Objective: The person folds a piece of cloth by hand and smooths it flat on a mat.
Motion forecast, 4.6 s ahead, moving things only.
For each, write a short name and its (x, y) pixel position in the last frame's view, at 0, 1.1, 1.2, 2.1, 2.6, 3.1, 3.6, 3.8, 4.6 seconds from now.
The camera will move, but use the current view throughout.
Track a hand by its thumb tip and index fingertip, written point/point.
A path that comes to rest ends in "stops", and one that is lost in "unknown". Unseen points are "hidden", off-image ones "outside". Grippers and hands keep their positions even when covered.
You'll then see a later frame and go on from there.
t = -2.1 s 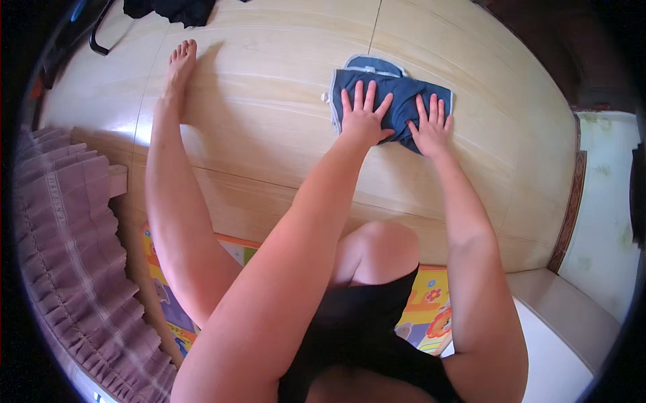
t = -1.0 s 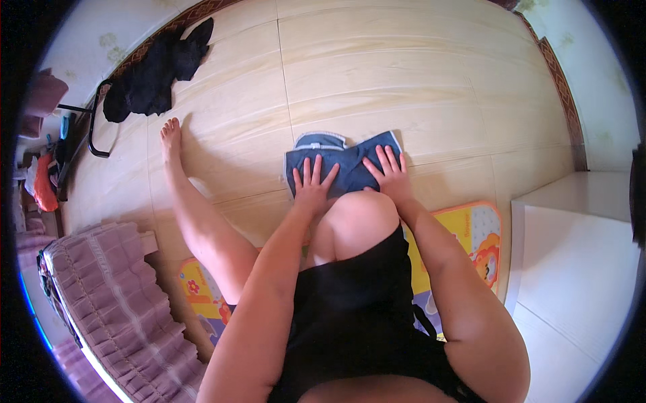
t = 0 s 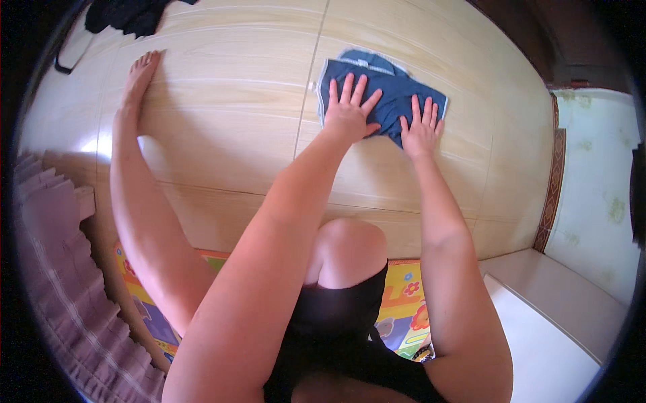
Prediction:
dark blue cloth with white trim: (383, 98) (323, 191) (320, 193) (316, 163) (316, 167) (311, 171) (291, 197) (294, 177) (122, 303)
left hand: (377, 128)/(379, 92) (308, 234)/(311, 205) (306, 235)/(310, 207) (284, 172)/(282, 143) (276, 169)/(279, 162) (264, 188)/(269, 185) (219, 211)/(218, 205) (194, 183)/(195, 177) (111, 331)/(104, 326)
right hand: (400, 119)/(415, 98) (379, 225)/(381, 201) (382, 215)/(384, 191) (356, 171)/(358, 130) (360, 160)/(360, 147) (366, 182)/(366, 173) (345, 175)/(344, 161) (396, 140)/(391, 114) (100, 257)/(93, 244)

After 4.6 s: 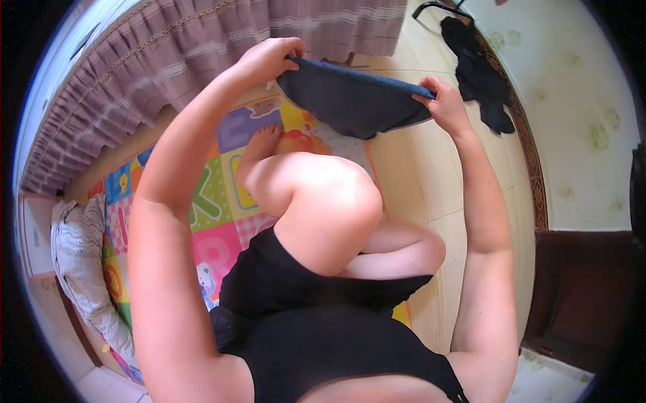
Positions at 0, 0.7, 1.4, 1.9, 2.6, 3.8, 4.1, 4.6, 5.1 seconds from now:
dark blue cloth with white trim: (355, 99) (321, 90) (162, 109) (152, 241) (169, 231) (183, 231) (188, 267) (195, 271) (189, 265)
left hand: (297, 68)/(299, 59) (259, 76)/(261, 73) (95, 125)/(96, 120) (152, 291)/(152, 289) (136, 247)/(138, 246) (183, 266)/(183, 259) (197, 308)/(192, 302) (212, 313)/(198, 296) (186, 295)/(182, 286)
right hand: (416, 96)/(420, 92) (385, 44)/(389, 41) (201, 24)/(214, 15) (198, 212)/(196, 207) (169, 187)/(170, 181) (204, 218)/(210, 209) (200, 229)/(198, 221) (200, 242)/(211, 231) (198, 253)/(198, 234)

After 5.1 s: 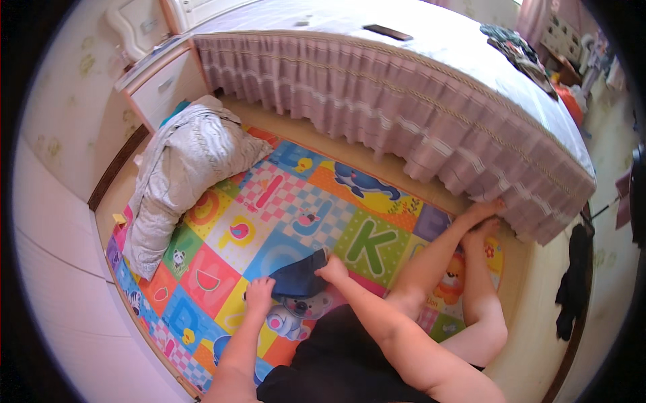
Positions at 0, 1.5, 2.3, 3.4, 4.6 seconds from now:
dark blue cloth with white trim: (299, 277) (296, 285) (295, 272) (302, 308) (286, 257)
left hand: (269, 292)/(273, 283) (286, 309)/(283, 297) (285, 282)/(275, 263) unknown
right hand: (317, 277)/(328, 263) (336, 286)/(330, 272) (306, 274)/(300, 256) (318, 319)/(309, 289) (300, 281)/(297, 258)

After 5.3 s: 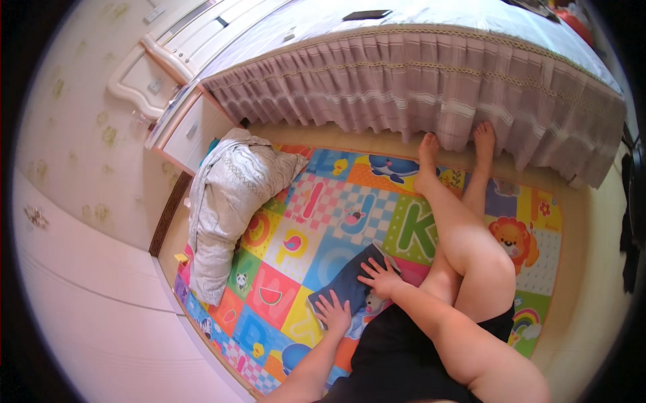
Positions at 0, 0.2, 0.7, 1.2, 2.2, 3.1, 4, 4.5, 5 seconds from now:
dark blue cloth with white trim: (350, 285) (355, 294) (345, 280) (349, 260) (354, 286) (353, 266) (358, 287) (353, 258) (356, 269)
right hand: (370, 292)/(360, 278) (373, 303)/(363, 289) (366, 283)/(356, 272) (366, 272)/(358, 257) (367, 292)/(358, 278) (367, 279)/(360, 263) (376, 295)/(362, 282) (365, 271)/(360, 253) (370, 282)/(364, 262)

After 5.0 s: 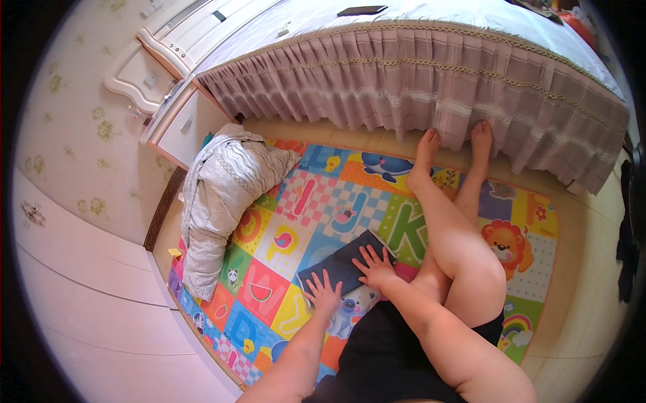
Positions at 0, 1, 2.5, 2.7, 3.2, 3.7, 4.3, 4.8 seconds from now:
dark blue cloth with white trim: (345, 267) (346, 280) (353, 288) (350, 281) (346, 256) (354, 271) (356, 279) (349, 254)
right hand: (359, 280)/(354, 260) (362, 292)/(352, 273) (362, 300)/(356, 279) (359, 291)/(354, 270) (357, 268)/(354, 249) (376, 278)/(366, 262) (376, 288)/(369, 267) unknown

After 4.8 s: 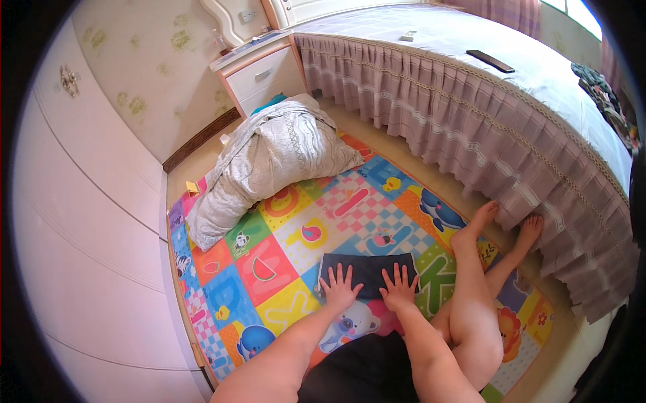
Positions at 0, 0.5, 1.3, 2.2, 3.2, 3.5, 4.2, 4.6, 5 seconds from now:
dark blue cloth with white trim: (367, 275) (369, 276) (368, 300) hidden (365, 302) (370, 283) (369, 296) (368, 303) (367, 304)
left hand: (362, 290)/(350, 271) (363, 288)/(351, 268) (361, 315)/(346, 297) unknown

